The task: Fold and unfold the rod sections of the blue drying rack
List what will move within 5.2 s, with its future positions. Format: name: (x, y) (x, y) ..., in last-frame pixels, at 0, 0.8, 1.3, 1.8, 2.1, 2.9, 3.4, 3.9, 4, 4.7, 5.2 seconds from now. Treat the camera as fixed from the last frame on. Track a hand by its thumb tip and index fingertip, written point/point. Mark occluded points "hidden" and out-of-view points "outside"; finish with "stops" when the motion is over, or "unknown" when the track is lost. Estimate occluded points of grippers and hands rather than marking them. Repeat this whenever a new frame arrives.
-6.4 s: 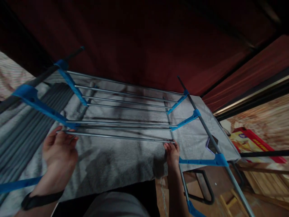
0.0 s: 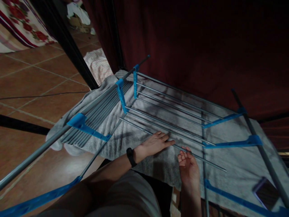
gray metal rod: (169, 142) (167, 143) (182, 130) (169, 94) (162, 106) (155, 125) (160, 139) (159, 141) (159, 140) (159, 138) (159, 136)
left hand: (166, 144)/(174, 142) (163, 144)/(170, 143) (170, 132)/(178, 126) (175, 113)/(172, 111) (172, 115)/(170, 117) (174, 131)/(169, 129) (167, 142)/(165, 145) (151, 141)/(161, 138) (149, 139)/(157, 137) (146, 137)/(154, 135) (148, 135)/(149, 132)
right hand: (186, 153)/(187, 149) (185, 151)/(185, 149) (186, 151)/(186, 148) (177, 150)/(177, 149) (176, 152)/(174, 149) (197, 152)/(199, 151) (206, 154)/(205, 157) (197, 157)/(197, 157) (197, 157)/(197, 156) unknown

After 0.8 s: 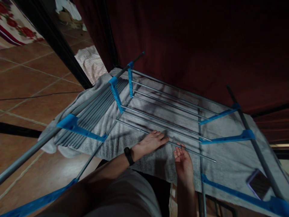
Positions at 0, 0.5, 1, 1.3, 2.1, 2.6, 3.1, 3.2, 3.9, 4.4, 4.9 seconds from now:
gray metal rod: (164, 140) (178, 127) (164, 92) (157, 104) (152, 123) (158, 137) (157, 139) (157, 138) (157, 136) (156, 134) (160, 135)
left hand: (160, 142)/(168, 140) (167, 130)/(174, 124) (171, 111)/(167, 109) (168, 113)/(165, 115) (170, 129)/(166, 127) (165, 140)/(162, 143) (149, 140)/(158, 136) (147, 138)/(155, 135) (144, 136)/(151, 133) (145, 134)/(146, 130) (145, 135)/(145, 133)
right hand: (182, 148)/(182, 146) (183, 148)/(183, 145) (174, 147)/(174, 146) (173, 149)/(172, 146) (194, 148)/(195, 147) (203, 150)/(202, 152) (194, 153)/(194, 153) (194, 153)/(194, 152) unknown

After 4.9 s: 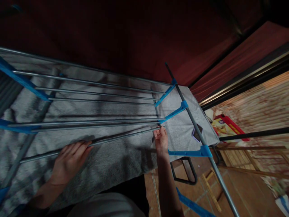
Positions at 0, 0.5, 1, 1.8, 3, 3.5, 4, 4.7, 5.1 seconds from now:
gray metal rod: (115, 138) (119, 132) (120, 130) (119, 129) (116, 120) (116, 117) (120, 117) (90, 115) (94, 116)
left hand: (92, 149)/(93, 146) (90, 146)/(91, 143) (92, 142)/(91, 139) (91, 141)/(90, 139) (82, 132)/(86, 124) (81, 127)/(85, 121) (81, 122)/(85, 118) (80, 117)/(87, 116) (82, 117)/(89, 118)
right hand: (162, 126)/(162, 129) (167, 116)/(167, 117) (168, 115)/(168, 115) (168, 115)/(168, 115) (169, 115)/(168, 114) (172, 120)/(177, 117) (171, 120)/(176, 114) (169, 121)/(176, 116) (167, 122)/(175, 116)

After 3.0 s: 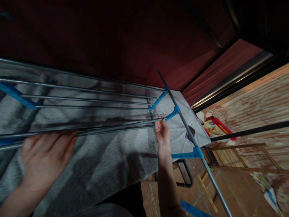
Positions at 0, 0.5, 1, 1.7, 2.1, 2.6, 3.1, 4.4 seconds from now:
gray metal rod: (111, 127) (111, 124) (115, 124) (84, 124) (88, 124) (92, 125) (93, 124) (99, 124)
left hand: (75, 141)/(79, 133) (73, 136)/(78, 130) (74, 131)/(78, 126) (73, 126)/(80, 125) (75, 126)/(82, 126) (76, 128)/(85, 127) (75, 129)/(85, 127) outside
right hand: (163, 119)/(163, 119) (166, 124)/(171, 121) (165, 124)/(170, 118) (163, 125)/(170, 120) (162, 126)/(170, 120) (162, 127)/(169, 121) (164, 126)/(170, 123) (117, 124)/(120, 125)

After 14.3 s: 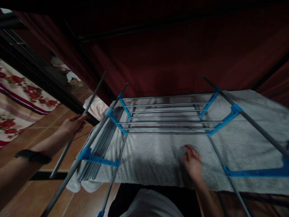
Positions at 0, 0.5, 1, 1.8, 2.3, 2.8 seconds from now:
gray metal rod: (82, 118) (133, 93) (153, 115) (160, 152) (166, 154) (167, 155)
left hand: (86, 108)/(89, 114) (140, 96)/(139, 94) (153, 116)/(153, 114) (158, 154)/(164, 152) (136, 168)/(136, 160) (136, 171)/(137, 160)
right hand: (187, 155)/(183, 148) (187, 154)/(182, 148) (186, 154)/(182, 147) (204, 153)/(202, 151) (202, 153)/(200, 152) (202, 154)/(201, 153)

